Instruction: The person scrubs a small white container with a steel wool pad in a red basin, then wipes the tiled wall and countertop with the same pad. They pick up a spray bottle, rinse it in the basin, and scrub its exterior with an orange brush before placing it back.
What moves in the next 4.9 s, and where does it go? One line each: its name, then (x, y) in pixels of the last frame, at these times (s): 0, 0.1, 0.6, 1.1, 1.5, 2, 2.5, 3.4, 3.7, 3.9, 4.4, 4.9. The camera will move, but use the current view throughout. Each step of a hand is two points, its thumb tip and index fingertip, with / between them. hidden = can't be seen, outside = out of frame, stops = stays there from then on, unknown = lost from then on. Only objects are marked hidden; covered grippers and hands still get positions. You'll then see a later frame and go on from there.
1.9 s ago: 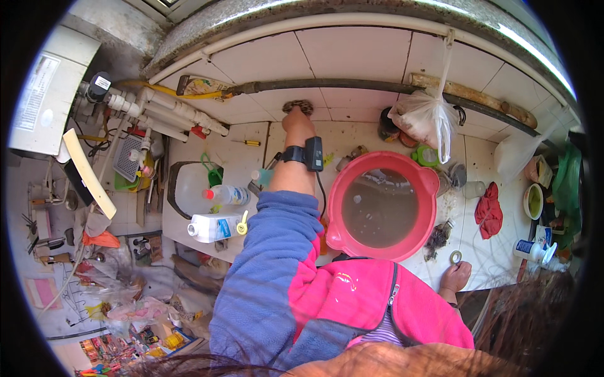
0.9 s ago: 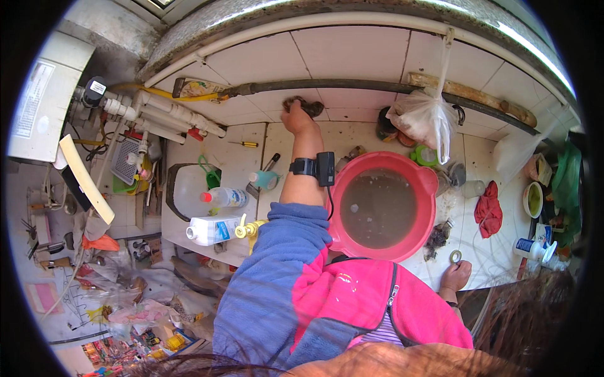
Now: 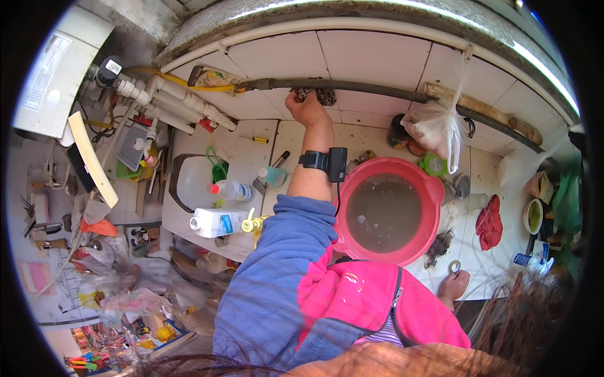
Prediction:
leopard-print cleaning rag: (317, 95) (342, 97) (360, 98) (322, 70) (384, 77) (383, 77) (328, 86) (391, 102) (343, 97) (303, 103) (367, 124) (327, 120)
left hand: (311, 87)/(299, 86) (327, 88)/(315, 84) (344, 87)/(339, 87) (342, 78)/(332, 68) (395, 97)/(398, 81) (398, 96)/(403, 83) (334, 95)/(325, 81) (387, 104)/(389, 87) (326, 95)/(326, 87) (295, 102)/(296, 98) (350, 109)/(351, 107) (338, 127)/(333, 121)

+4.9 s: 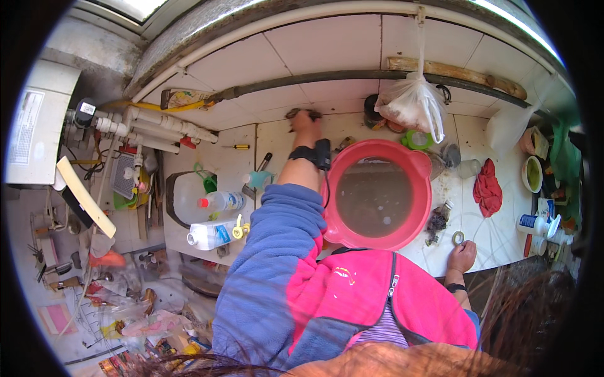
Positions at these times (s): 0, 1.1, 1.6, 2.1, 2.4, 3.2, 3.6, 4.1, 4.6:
leopard-print cleaning rag: (304, 114) (317, 140) (317, 138) (358, 230) (414, 263) (493, 232) (507, 187) (502, 154) (501, 123)
red cloth: (488, 189) (488, 189) (488, 189) (488, 189) (488, 189) (488, 189) (484, 192) (464, 207) (464, 206)
left hand: (316, 119)/(310, 115) (321, 137)/(323, 136) (306, 129)/(307, 117) (347, 225)/(355, 211) (414, 258)/(423, 242) (467, 224)/(476, 209) (466, 210)/(476, 204) (447, 227)/(453, 219) (445, 229)/(452, 220)
right hand: (463, 245)/(463, 245) (458, 243)/(460, 243) (454, 237)/(456, 236) (450, 242)/(455, 234) (421, 276)/(427, 247) (476, 236)/(492, 223) (494, 191)/(504, 180) (491, 158)/(499, 147) (493, 126)/(501, 120)

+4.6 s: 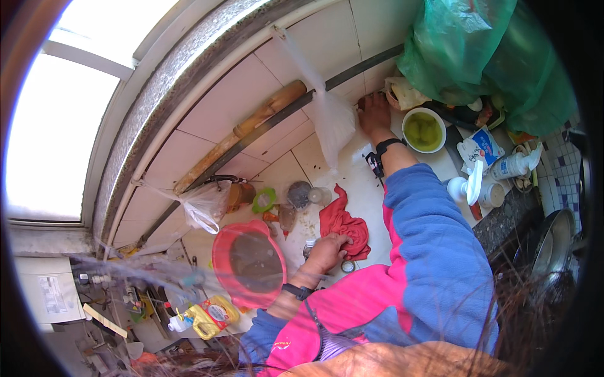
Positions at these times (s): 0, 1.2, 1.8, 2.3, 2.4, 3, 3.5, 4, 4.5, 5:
leopard-print cleaning rag: (368, 100) (350, 161) (359, 155) (334, 168) (319, 160) (287, 165) (314, 173) (339, 210) (340, 195) (384, 185)
small clear glass jar: (319, 196) (319, 196) (319, 196) (319, 196) (319, 196) (319, 196) (319, 196) (344, 234) (326, 233) (300, 232)
left hand: (344, 253)/(348, 241) (346, 251)/(348, 240) (347, 251)/(350, 239) (348, 250)/(352, 239) (349, 250)/(353, 239) (351, 250)/(355, 240) (349, 252)/(354, 239) (340, 237)/(340, 219) (321, 241)/(314, 223) (296, 243)/(284, 226)
right hand: (359, 112)/(366, 97) (351, 169)/(347, 160) (361, 169)/(355, 155) (338, 174)/(329, 165) (323, 163)/(318, 155) (296, 169)/(284, 162) (328, 177)/(313, 178) (351, 213)/(341, 211) (345, 207)/(339, 202) (386, 194)/(380, 188)

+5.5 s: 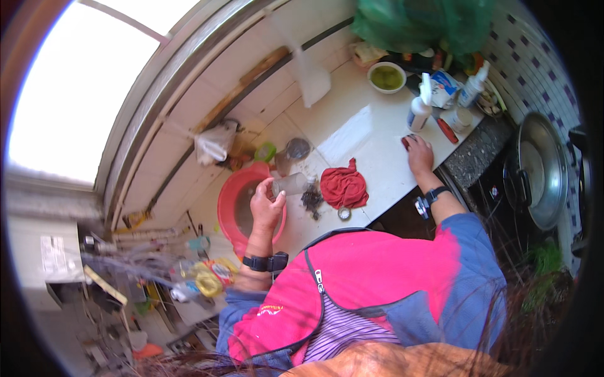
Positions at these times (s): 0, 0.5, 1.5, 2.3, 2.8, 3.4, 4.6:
leopard-print cleaning rag: (408, 142) (379, 175) (371, 186) (393, 170) (412, 172) (381, 197) (382, 160)
small clear glass jar: (290, 185) (245, 231) hidden hidden hidden hidden hidden
left hand: (283, 192)/(272, 179) (238, 242)/(226, 237) (218, 239)/(212, 236) (217, 248)/(208, 241) (220, 254)/(211, 246) (221, 246)/(214, 237) (225, 247)/(218, 237)
right hand: (407, 147)/(402, 140) (389, 177)/(379, 169) (379, 192)/(372, 186) (397, 179)/(395, 177) (409, 178)/(411, 178) (387, 199)/(387, 200) (403, 151)/(408, 143)

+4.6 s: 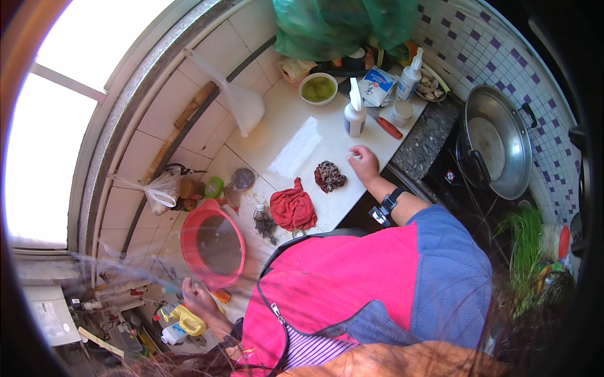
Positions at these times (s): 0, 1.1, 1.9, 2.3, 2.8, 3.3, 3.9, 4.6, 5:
white spray bottle with dark blue label: (355, 117) (323, 115) (175, 7) (172, 9) (169, 13) stops
white spray bottle with light blue label: (409, 79) (409, 79) (409, 79) (409, 79) (409, 79) (409, 79) (422, 81) (405, 63) (319, 87)
left hand: (196, 287)/(188, 279) (204, 294)/(197, 288) (211, 297)/(203, 294) (209, 299)/(200, 294) (201, 280)/(195, 275) (194, 264)/(192, 259) (200, 268)/(196, 262) (206, 274)/(202, 269) (207, 273)/(203, 268)
right hand: (347, 159)/(351, 150) (319, 132)/(329, 108) (164, 14)/outside (173, 18)/outside (313, 50)/(315, 32) (382, 83)/(395, 73) (408, 88)/(426, 85) (393, 71)/(416, 66) (318, 108)/(325, 81)

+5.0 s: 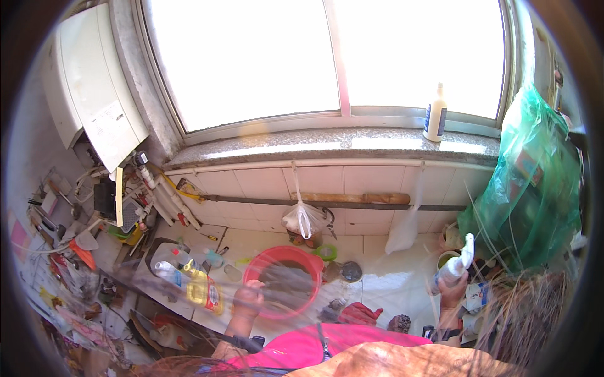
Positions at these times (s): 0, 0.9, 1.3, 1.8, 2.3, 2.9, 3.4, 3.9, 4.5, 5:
white spray bottle with light blue label: (454, 268) (339, 276) (319, 287) (322, 288) (324, 291) (333, 287) (347, 274) (339, 270) (338, 267) (331, 264)
left hand: (259, 290)/(262, 285) (322, 278)/(314, 259) (314, 271)/(318, 262) (310, 278)/(320, 265) (313, 282)/(323, 270) (319, 288)/(320, 272) (337, 299)/(333, 288) (329, 297)/(315, 272) (333, 293)/(318, 278) (328, 294)/(317, 280)
right hand: (441, 281)/(461, 267) (343, 283)/(334, 264) (321, 297)/(312, 276) (330, 298)/(313, 280) (331, 300)/(315, 281) (342, 287)/(323, 278) (358, 270)/(338, 262) (341, 274)/(334, 261) (333, 268)/(330, 261) (326, 261)/(325, 253)

